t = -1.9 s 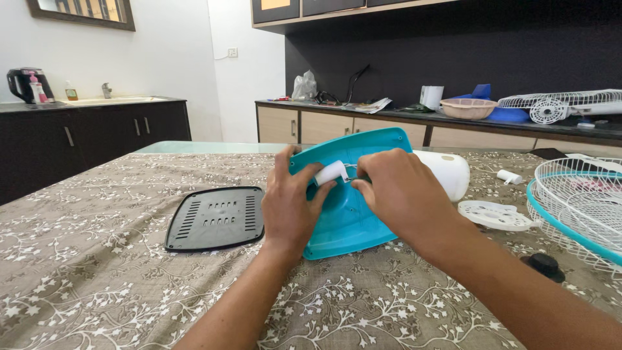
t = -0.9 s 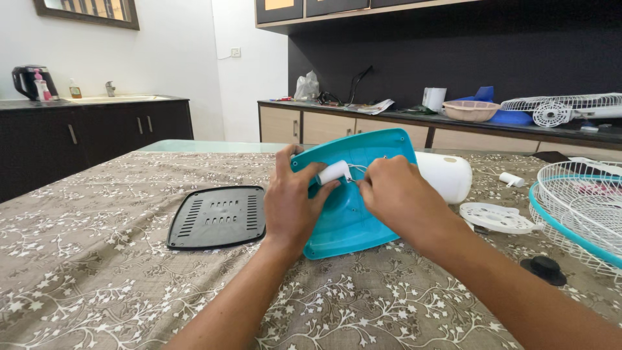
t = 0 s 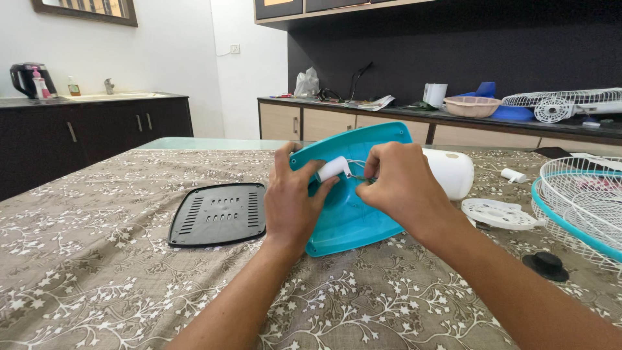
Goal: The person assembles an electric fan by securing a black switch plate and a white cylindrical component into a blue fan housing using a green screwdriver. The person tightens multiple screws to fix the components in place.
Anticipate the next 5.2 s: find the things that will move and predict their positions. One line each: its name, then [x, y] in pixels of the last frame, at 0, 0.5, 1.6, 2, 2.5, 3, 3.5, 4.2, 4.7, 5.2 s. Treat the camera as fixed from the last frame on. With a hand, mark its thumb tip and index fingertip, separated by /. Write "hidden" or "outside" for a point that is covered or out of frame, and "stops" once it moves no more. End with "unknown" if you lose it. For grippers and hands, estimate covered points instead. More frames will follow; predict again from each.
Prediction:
right hand: [364, 187]/[371, 175] [359, 172]/[365, 174] [358, 179]/[377, 189] [361, 179]/[378, 183] [362, 179]/[377, 196] [366, 177]/[367, 199] [369, 189]/[376, 181] [367, 184]/[368, 176] [371, 185]/[371, 177] [363, 187]/[368, 186]

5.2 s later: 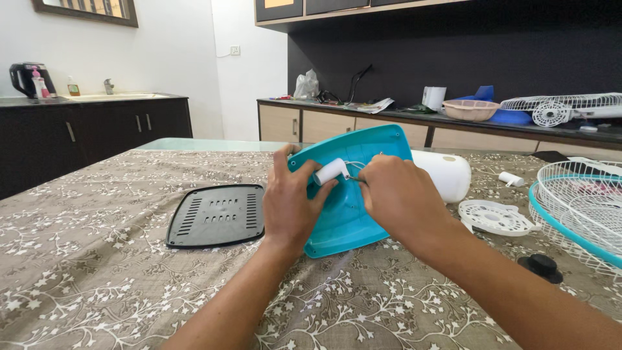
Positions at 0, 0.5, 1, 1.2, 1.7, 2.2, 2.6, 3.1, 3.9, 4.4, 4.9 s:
blue fan housing: [351, 192] [350, 192] [351, 189] [353, 191] [352, 191] [331, 155] [323, 173] [311, 174] [331, 181] stops
green screwdriver: [359, 180] [381, 166] [402, 154] [409, 150] [418, 161] [427, 173] [406, 181] [397, 194] hidden hidden hidden
white cylindrical capacitor: [329, 171] [331, 170] [331, 169] [331, 168] [326, 172] [296, 159] [295, 193] [289, 197] [303, 205] stops
left hand: [334, 184]/[317, 171] [333, 184]/[320, 168] [336, 180]/[319, 164] [328, 175]/[303, 137] [287, 164]/[285, 170] [255, 176]/[261, 179] [282, 163]/[279, 185] [251, 161]/[273, 199] [265, 159]/[299, 158] [264, 163]/[298, 174] [264, 163]/[298, 175]
right hand: [359, 187]/[365, 187] [359, 179]/[375, 186] [365, 179]/[375, 191] [395, 152]/[402, 158] [434, 182]/[422, 208] [400, 176]/[396, 168] [389, 189]/[381, 170] [372, 200]/[370, 199] [398, 178]/[373, 207] [390, 181]/[376, 212] [390, 180]/[376, 212]

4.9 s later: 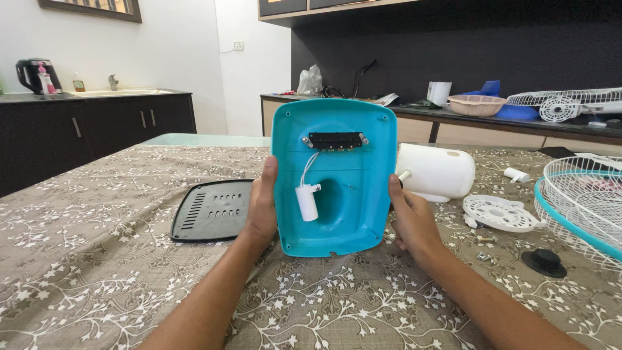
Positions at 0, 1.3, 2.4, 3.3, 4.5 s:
blue fan housing: [333, 178] [333, 177] [319, 177] stops
green screwdriver: hidden hidden [465, 238] [445, 249] [445, 249]
left hand: [269, 159]/[303, 172] [267, 159]/[302, 169] [235, 156]/[253, 179] [225, 134]/[250, 162] [273, 154]/[282, 157]
right hand: [395, 177]/[381, 209] [391, 179]/[381, 194] [434, 230]/[441, 225] [403, 188]/[405, 184] [445, 225]/[454, 220]

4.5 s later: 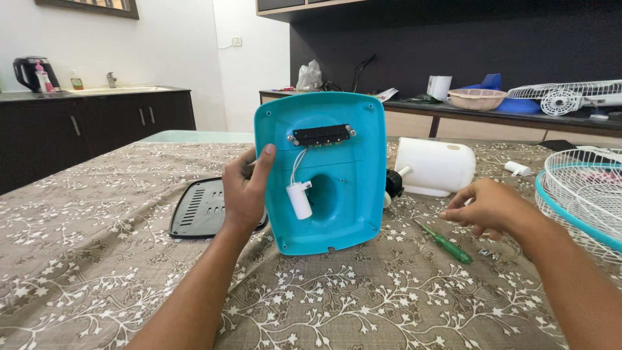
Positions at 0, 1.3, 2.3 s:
right hand: [446, 219]/[455, 214] [494, 226]/[497, 219] [492, 229]/[487, 218]

